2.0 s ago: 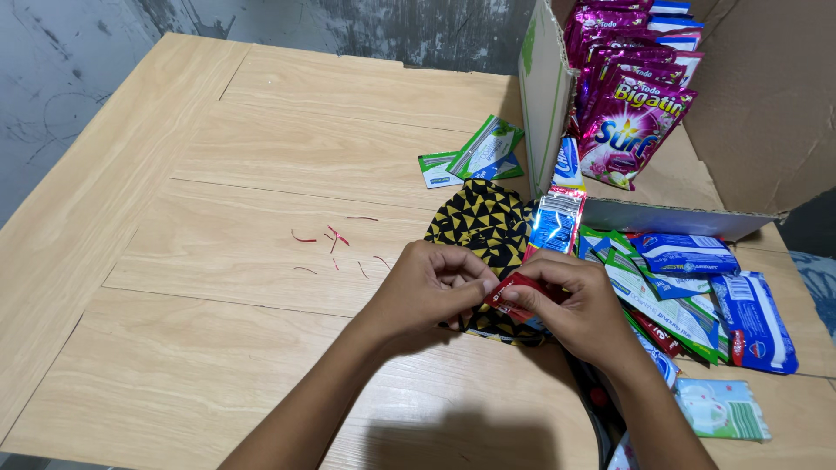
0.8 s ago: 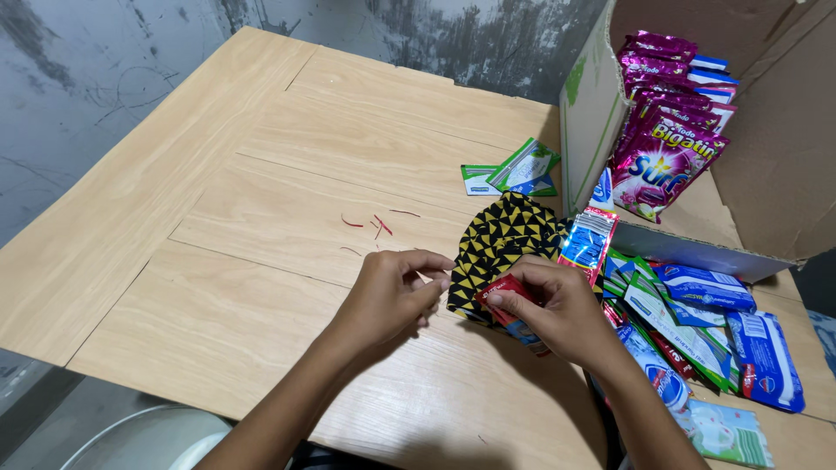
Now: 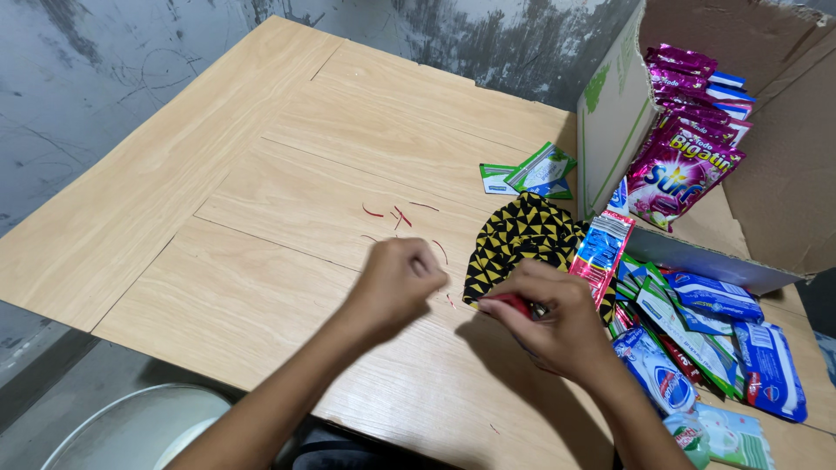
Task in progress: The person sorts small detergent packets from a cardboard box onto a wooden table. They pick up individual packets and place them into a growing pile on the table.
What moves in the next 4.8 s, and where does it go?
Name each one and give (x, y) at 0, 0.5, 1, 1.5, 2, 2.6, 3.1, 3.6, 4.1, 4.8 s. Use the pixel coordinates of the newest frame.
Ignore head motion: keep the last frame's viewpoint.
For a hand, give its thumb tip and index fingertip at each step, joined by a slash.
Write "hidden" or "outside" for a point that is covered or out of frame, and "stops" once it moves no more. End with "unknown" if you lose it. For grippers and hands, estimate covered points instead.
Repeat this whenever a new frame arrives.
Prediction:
red and blue toothpaste sachet: (520, 307) (528, 337) (593, 347) (590, 358) (592, 348) (742, 238) (697, 63) (672, 76) stops
red and blue toothpaste sachet: (601, 255) (601, 255) (601, 255) (601, 255) (601, 255) (598, 250) (597, 256) (596, 262) (601, 263) (576, 274)
left hand: (444, 279)/(435, 286) (430, 267)/(433, 249) outside/(531, 435) (432, 289)/(432, 255) (485, 262)/(484, 264) (582, 253)/(573, 250) (585, 280)/(595, 246) (573, 276)/(587, 255) (574, 272)/(589, 255) (593, 265)/(596, 257)
right hand: (491, 309)/(495, 303) (526, 278)/(523, 287) (576, 287)/(572, 298) (575, 298)/(567, 306) (571, 291)/(568, 303) (767, 227)/(759, 227) (672, 104)/(688, 107) (656, 211)/(637, 224) (658, 221)/(639, 217) (624, 229)/(605, 221)

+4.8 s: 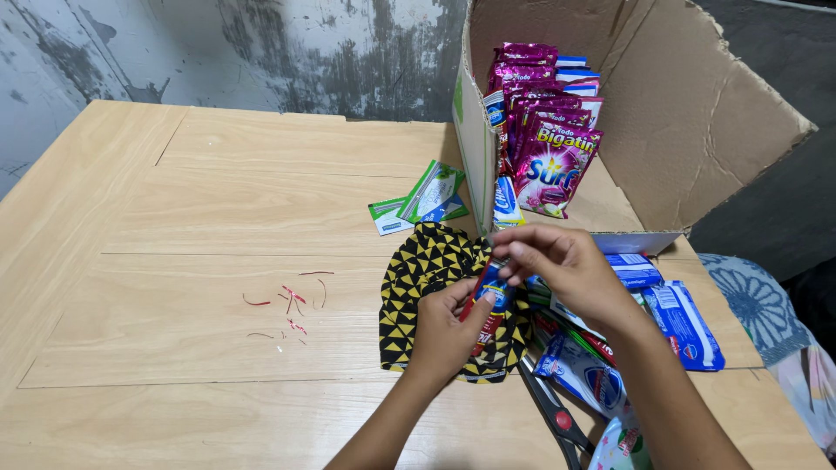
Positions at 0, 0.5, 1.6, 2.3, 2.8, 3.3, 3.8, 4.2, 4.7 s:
red and blue toothpaste sachet: (487, 303) (491, 288) (489, 137) (489, 137) hidden hidden hidden hidden hidden
red and blue toothpaste sachet: hidden hidden (555, 327) (589, 345) (648, 318) (493, 287) (456, 341) (450, 368) (355, 389)
black and yellow patterned cloth: (431, 281) (431, 281) (443, 302) (491, 403) (463, 394) stops
thin red wrapper scraps: (291, 305) (291, 305) (291, 305) (291, 305) (252, 310) (206, 303) (206, 303) (216, 286) (219, 293)
left hand: (498, 292)/(500, 280) (489, 285)/(491, 272) (462, 294)/(455, 272) (477, 322)/(477, 293) (317, 317)/(301, 275) (410, 340)/(408, 294) (310, 354)/(296, 303) (270, 352)/(239, 298) (331, 401)/(340, 381)
right hand: (515, 248)/(497, 242) (503, 286)/(495, 282) (573, 317)/(578, 284) (596, 366)/(604, 352) (632, 319)/(642, 312) (558, 288)/(558, 283) (506, 323)/(501, 321) (494, 338)/(484, 336) (434, 386)/(444, 339)

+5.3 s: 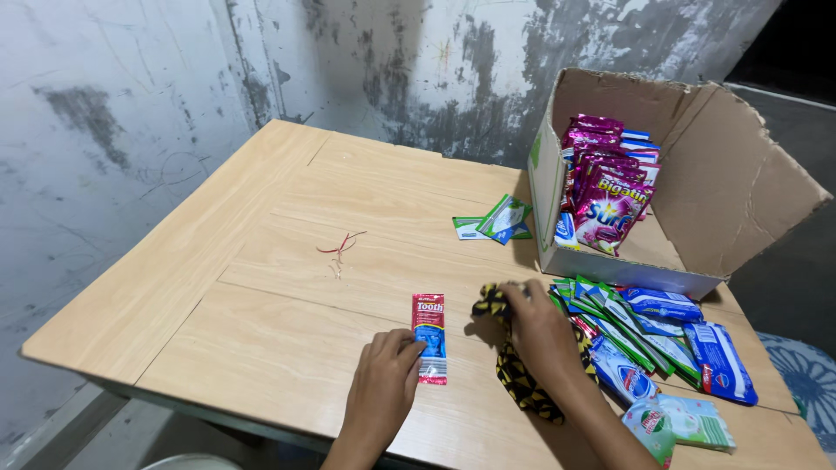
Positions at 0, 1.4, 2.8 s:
red and blue toothpaste sachet: (428, 338) (429, 317) (429, 312)
black and yellow patterned cloth: (533, 355) (512, 299) (508, 323)
left hand: (423, 363)/(423, 343) (436, 364)/(426, 337) (442, 320)/(425, 280)
right hand: (514, 314)/(502, 286) (436, 310)/(422, 294) (465, 366)/(445, 358)

